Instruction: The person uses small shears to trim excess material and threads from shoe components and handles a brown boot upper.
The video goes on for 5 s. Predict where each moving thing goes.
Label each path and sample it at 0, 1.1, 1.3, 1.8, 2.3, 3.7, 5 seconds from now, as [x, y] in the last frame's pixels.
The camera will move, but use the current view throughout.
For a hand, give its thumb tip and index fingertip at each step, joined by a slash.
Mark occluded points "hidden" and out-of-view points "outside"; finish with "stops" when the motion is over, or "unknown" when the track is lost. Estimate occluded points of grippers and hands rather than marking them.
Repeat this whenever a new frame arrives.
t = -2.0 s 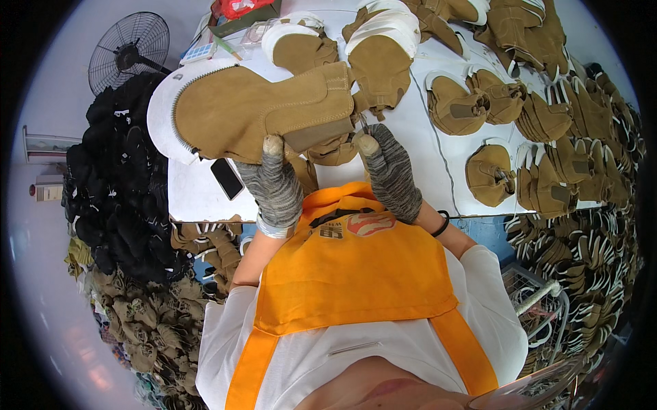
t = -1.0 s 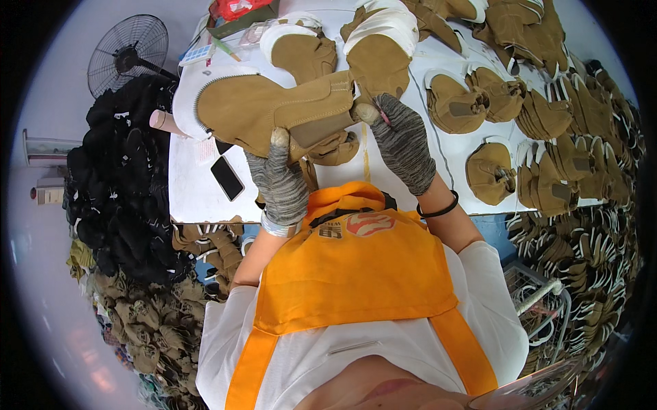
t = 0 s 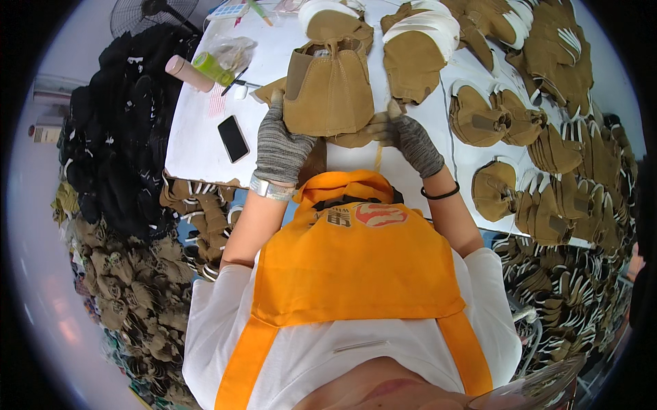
brown boot upper with white toe edge: [323, 92] [286, 153] [290, 152] [280, 143] [282, 141] [293, 132] [293, 132]
brown boot upper with white toe edge: [351, 139] [351, 139] [351, 139] [351, 139] [342, 117] [359, 162] [359, 167]
small pink thread shears: hidden [426, 160] [426, 160] [426, 160] hidden [388, 138] [423, 159]
left hand: [274, 95]/[297, 85] [264, 154]/[266, 159] [263, 149]/[259, 153] [300, 172]/[296, 151] [281, 159]/[284, 137] [358, 132]/[356, 109] [356, 156]/[358, 143]
right hand: [392, 107]/[375, 120] [311, 144]/[318, 143] [315, 146]/[323, 146] [370, 161]/[372, 158] [367, 115]/[367, 112] [381, 135]/[384, 125] [427, 168]/[433, 161]

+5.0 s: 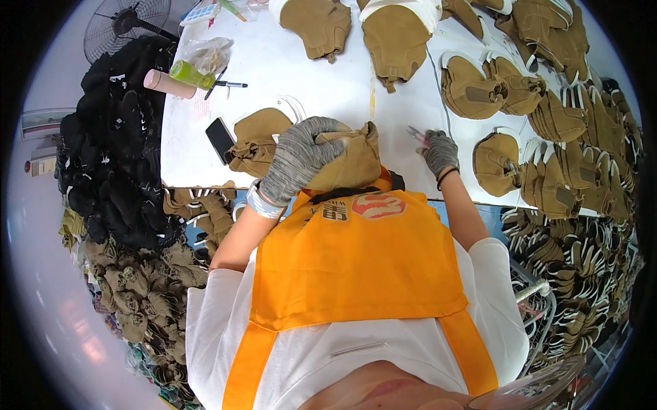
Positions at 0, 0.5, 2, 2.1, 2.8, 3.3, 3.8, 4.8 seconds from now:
brown boot upper with white toe edge: [347, 157] [346, 142] [347, 139] [347, 139] [331, 101] [332, 96] [357, 129] [306, 95]
small pink thread shears: [419, 136] hidden [369, 149] [369, 149] [394, 119] [397, 132] [429, 106] [412, 135]
left hand: [341, 146]/[342, 132] [354, 164]/[350, 142] [358, 162]/[359, 143] [357, 163]/[358, 143] [342, 141]/[339, 115] [334, 123]/[328, 107] [289, 125]/[304, 132] [258, 103]/[279, 91]
right hand: [424, 146]/[429, 139] [401, 135]/[390, 115] [383, 156]/[370, 143] [382, 159]/[367, 145] [381, 131]/[372, 141] [370, 145]/[361, 134] [408, 117]/[396, 116] [409, 135]/[417, 123]

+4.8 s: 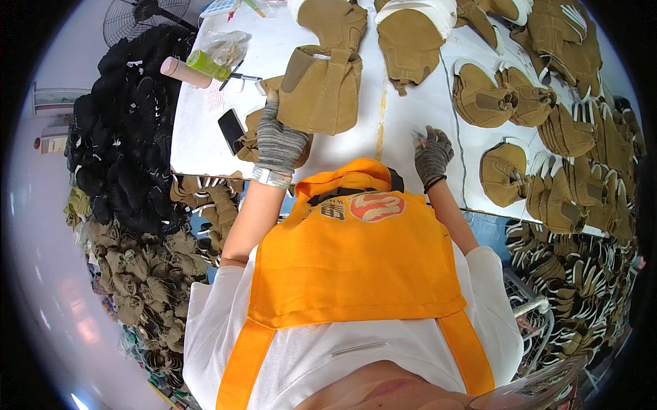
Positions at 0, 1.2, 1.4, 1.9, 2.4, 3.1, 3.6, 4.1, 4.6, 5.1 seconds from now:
brown boot upper with white toe edge: [318, 90] [261, 131] [273, 130] [262, 134] [271, 118] [272, 122] [272, 122] [276, 123] [280, 121] [274, 122]
small pink thread shears: [421, 138] hidden hidden hidden [418, 139] [418, 139] [418, 133] [418, 128] [418, 123] [354, 125]
left hand: [271, 94]/[292, 84] [229, 135]/[236, 124] [241, 130]/[247, 121] [230, 136]/[225, 130] [265, 132]/[271, 123] [268, 149]/[265, 141] [267, 152]/[264, 143] [268, 150]/[263, 136] [270, 144]/[271, 131] [270, 138]/[267, 132]
right hand: [418, 138]/[428, 127] [268, 105]/[279, 99] [280, 105]/[291, 96] [261, 102]/[274, 89] [281, 118]/[281, 119] [284, 134]/[285, 126] [280, 132]/[286, 125] [407, 132]/[412, 120] [411, 128]/[412, 128] [289, 120]/[296, 118]

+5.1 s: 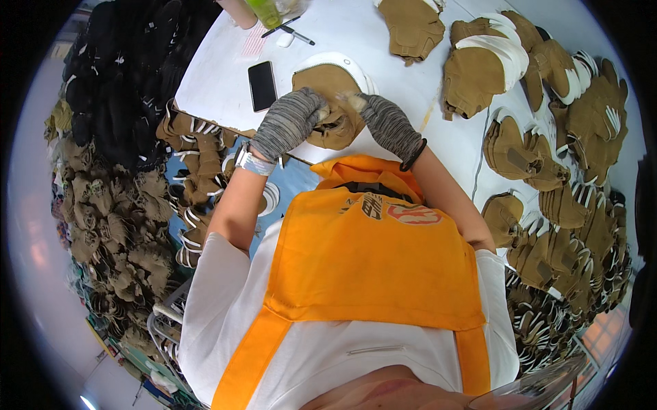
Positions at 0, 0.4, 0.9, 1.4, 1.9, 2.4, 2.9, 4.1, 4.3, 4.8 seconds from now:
brown boot upper with white toe edge: [331, 98] [326, 97] [327, 97] [320, 101] [316, 103] [328, 101] [337, 98] [381, 136] [407, 140] [395, 144]
small pink thread shears: [403, 133] [336, 116] [334, 118] [328, 122] [327, 105] [354, 108] [361, 101] [429, 161] [445, 178] [406, 186]
left hand: [322, 114]/[320, 106] [315, 118]/[317, 110] [315, 120]/[315, 109] [300, 139]/[299, 132] [321, 137]/[294, 105] [297, 108]/[321, 106] [309, 109]/[315, 118] [389, 109]/[384, 107] [401, 139]/[394, 123] [408, 145]/[397, 135]
right hand: [350, 104]/[350, 103] [350, 124]/[338, 117] [345, 126]/[334, 119] [342, 134]/[338, 118] [330, 116]/[338, 101] [348, 110]/[350, 107] [359, 109]/[360, 97] [435, 201]/[436, 177] [422, 183]/[426, 164] [418, 171]/[414, 151]

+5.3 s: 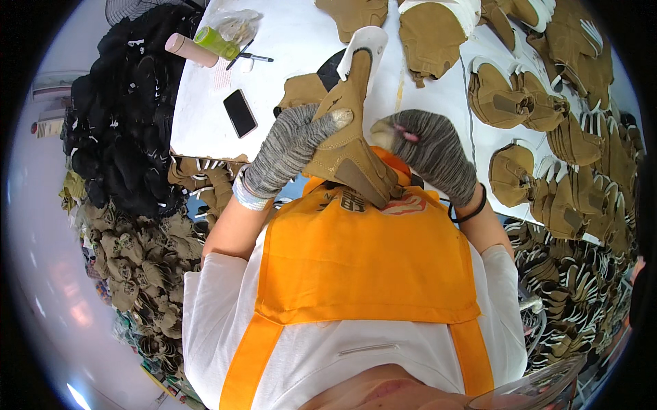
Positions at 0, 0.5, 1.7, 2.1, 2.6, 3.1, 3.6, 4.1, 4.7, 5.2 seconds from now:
brown boot upper with white toe edge: [347, 128] [351, 127] [346, 134] [323, 127] [320, 134] [324, 136] [327, 136] [332, 134] [331, 135] [345, 128]
small pink thread shears: [404, 133] [361, 154] [401, 110] [378, 143] [363, 146] [361, 151] [360, 148] [366, 150] [362, 149] [387, 141]
left hand: [345, 115]/[346, 124] [354, 115]/[355, 125] [343, 138]/[353, 137] [313, 137]/[324, 130] [315, 143]/[336, 140] [314, 143]/[342, 139] [313, 141]/[343, 138] [315, 143]/[345, 138] [315, 140]/[349, 139] [334, 130]/[349, 133]
right hand: [387, 141]/[384, 124] [379, 148]/[369, 134] [383, 123]/[382, 104] [384, 160]/[382, 134] [375, 170]/[375, 138] [382, 198]/[369, 138] [378, 183]/[366, 140] [384, 182]/[372, 136] [376, 182]/[364, 148] [392, 148]/[377, 131]

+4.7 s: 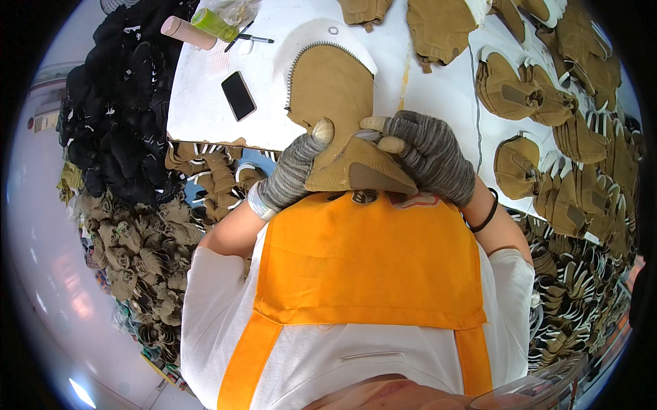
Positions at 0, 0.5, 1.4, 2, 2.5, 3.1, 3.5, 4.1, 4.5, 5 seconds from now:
brown boot upper with white toe edge: [337, 118] [352, 111] [374, 121] [380, 128] [379, 130] [381, 127] [384, 129] [384, 133] stops
small pink thread shears: [370, 134] [397, 127] [385, 138] hidden hidden [402, 125] [400, 132] [406, 131] [409, 131] hidden
left hand: [320, 123]/[354, 123] [340, 113]/[355, 116] [354, 98]/[382, 104] [369, 102]/[390, 114] [372, 112]/[387, 116] [380, 105]/[401, 117] [381, 109]/[397, 114] [383, 111]/[403, 120] [387, 111]/[411, 121] [393, 102]/[404, 117]
right hand: [383, 169]/[372, 133] [402, 134]/[386, 115] [401, 156]/[384, 119] [408, 140]/[382, 124] [417, 132]/[387, 116] [422, 133]/[407, 104] [421, 138]/[398, 115] [415, 141]/[385, 128] [434, 139]/[418, 120] [423, 139]/[397, 119]

